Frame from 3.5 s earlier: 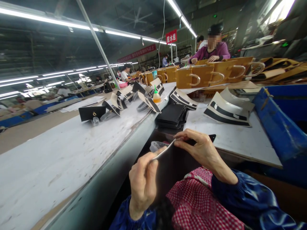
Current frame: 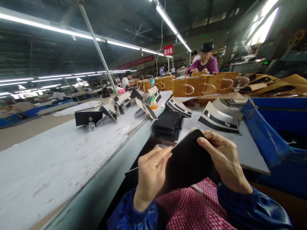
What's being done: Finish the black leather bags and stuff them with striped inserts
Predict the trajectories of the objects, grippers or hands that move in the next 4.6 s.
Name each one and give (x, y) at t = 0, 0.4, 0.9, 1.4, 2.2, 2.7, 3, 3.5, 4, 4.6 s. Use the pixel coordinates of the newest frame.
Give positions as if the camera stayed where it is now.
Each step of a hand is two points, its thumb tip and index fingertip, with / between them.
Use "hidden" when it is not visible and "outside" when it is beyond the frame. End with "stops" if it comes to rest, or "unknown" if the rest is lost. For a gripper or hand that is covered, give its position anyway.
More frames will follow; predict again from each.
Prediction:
black leather bag panel with cream backing: (185, 164) (186, 167) (186, 170) (186, 172) (187, 171) (191, 172) (189, 173) (186, 185) (164, 149) (166, 163)
left hand: (169, 153)/(175, 148) (171, 152)/(176, 144) (176, 152)/(179, 144) (174, 151)/(178, 150) (173, 152)/(177, 156) (189, 146)/(189, 150) (172, 141)/(173, 146) (185, 150)/(182, 153) (153, 152)/(153, 143) (154, 149)/(154, 161)
right hand: (196, 138)/(201, 145) (192, 139)/(197, 147) (190, 141)/(195, 150) (185, 147)/(190, 153) (190, 143)/(194, 152) (192, 147)/(196, 155) (204, 150)/(194, 155) (174, 153)/(173, 159) (174, 139)/(174, 141) (164, 145)/(165, 147)

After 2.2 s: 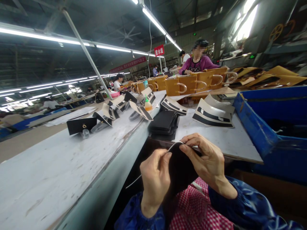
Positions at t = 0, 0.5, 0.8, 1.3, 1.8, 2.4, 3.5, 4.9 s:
black leather bag panel with cream backing: (180, 171) (183, 172) (181, 173) (178, 186) (158, 151) (159, 165) (162, 176) hidden
left hand: (167, 153)/(170, 157) (180, 146)/(181, 150) (164, 142)/(165, 147) (173, 151)/(171, 155) (147, 155)/(147, 146) (148, 152)/(149, 164) (138, 151)/(139, 152) (124, 136)/(125, 136)
right hand: (181, 143)/(186, 151) (183, 146)/(188, 154) (193, 149)/(185, 154) (166, 155)/(167, 160) (167, 139)/(168, 142) (156, 147)/(158, 149) (147, 157)/(149, 150) (226, 110)/(211, 118)

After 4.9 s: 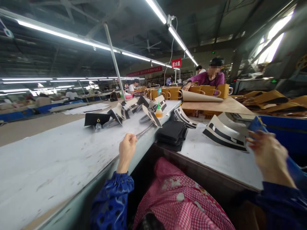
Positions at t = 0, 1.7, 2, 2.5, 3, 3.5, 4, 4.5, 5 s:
striped cream and black bag panel with handle: (115, 116) (110, 131) (111, 132) (121, 140) (138, 155) (161, 154) (166, 157) (168, 157) (169, 157)
black leather sheet: (171, 130) (198, 156) (193, 157) (194, 154) (202, 170) (188, 185) (185, 189) stops
left hand: (134, 136)/(135, 137) (106, 136)/(103, 139) (102, 132)/(93, 132) unknown
right hand: (243, 131)/(225, 136) (214, 170)/(211, 167) (195, 146)/(198, 144) (200, 143)/(201, 144) (204, 149)/(204, 150) (181, 158)/(172, 153) (179, 162)/(170, 159) (181, 160)/(172, 157) (181, 160)/(174, 157)

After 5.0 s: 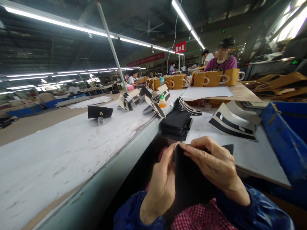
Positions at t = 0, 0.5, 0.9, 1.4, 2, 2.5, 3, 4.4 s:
striped cream and black bag panel with handle: (176, 146) (176, 147) (176, 148) (175, 153) (176, 154) (170, 152) (206, 150) (192, 136)
black leather sheet: (194, 180) (192, 184) (183, 178) (185, 179) (186, 171) (186, 169) (186, 171) (187, 161)
left hand: (174, 160)/(178, 142) (172, 156)/(177, 146) (162, 153)/(166, 153) (163, 158)/(167, 158) (164, 163)/(171, 154) (165, 157)/(170, 153) (162, 155)/(163, 147) (161, 161)/(166, 154)
right hand: (189, 150)/(181, 146) (186, 152)/(177, 147) (185, 151)/(183, 144) (186, 150)/(188, 154) (184, 147)/(184, 145) (179, 145)/(176, 148) (171, 151)/(168, 153) (211, 137)/(216, 138)

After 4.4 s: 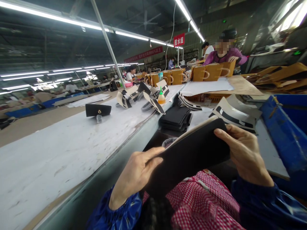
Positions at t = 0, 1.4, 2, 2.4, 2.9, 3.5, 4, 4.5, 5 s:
striped cream and black bag panel with handle: (192, 131) (192, 129) (196, 134) (192, 135) (194, 133) (196, 134) (199, 135) (195, 134) (198, 135)
black leather sheet: (187, 157) (196, 152) (194, 161) (195, 159) (200, 161) (202, 163) stops
left hand: (160, 157)/(166, 150) (169, 150)/(172, 139) (175, 159)/(180, 152) (173, 157)/(180, 145) (184, 148)/(188, 141) (185, 149)/(190, 139) (191, 149)/(195, 147) (189, 145)/(194, 149) (187, 148)/(191, 154)
right hand: (211, 132)/(216, 132) (213, 133)/(219, 135) (214, 129)/(218, 130) (214, 128)/(218, 130) (213, 130)/(217, 133) (212, 132)/(212, 136) (213, 134)/(212, 138) (209, 135)/(210, 137) (214, 134)/(217, 141)

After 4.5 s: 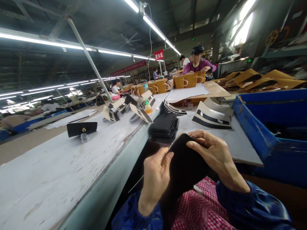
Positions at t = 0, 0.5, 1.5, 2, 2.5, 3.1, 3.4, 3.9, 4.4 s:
striped cream and black bag panel with handle: (175, 141) (176, 141) (177, 140) (177, 139) hidden hidden hidden (192, 169) (154, 166)
black leather sheet: (183, 169) (183, 168) (185, 166) (179, 166) (180, 164) (177, 166) (181, 164) (170, 173) hidden
left hand: (171, 152)/(177, 155) (169, 155)/(174, 160) (178, 148)/(178, 141) (171, 142)/(173, 141) (174, 143)/(176, 143) (167, 144)/(173, 150) (175, 154)/(175, 148) (160, 143)/(157, 156) (111, 142)/(140, 137)
right hand: (186, 140)/(188, 142) (189, 138)/(192, 145) (187, 139)/(191, 145) (182, 141)/(183, 147) (181, 140)/(184, 146) (175, 142)/(178, 145) (181, 138)/(184, 142) (181, 140)/(172, 139) (167, 148)/(173, 154)

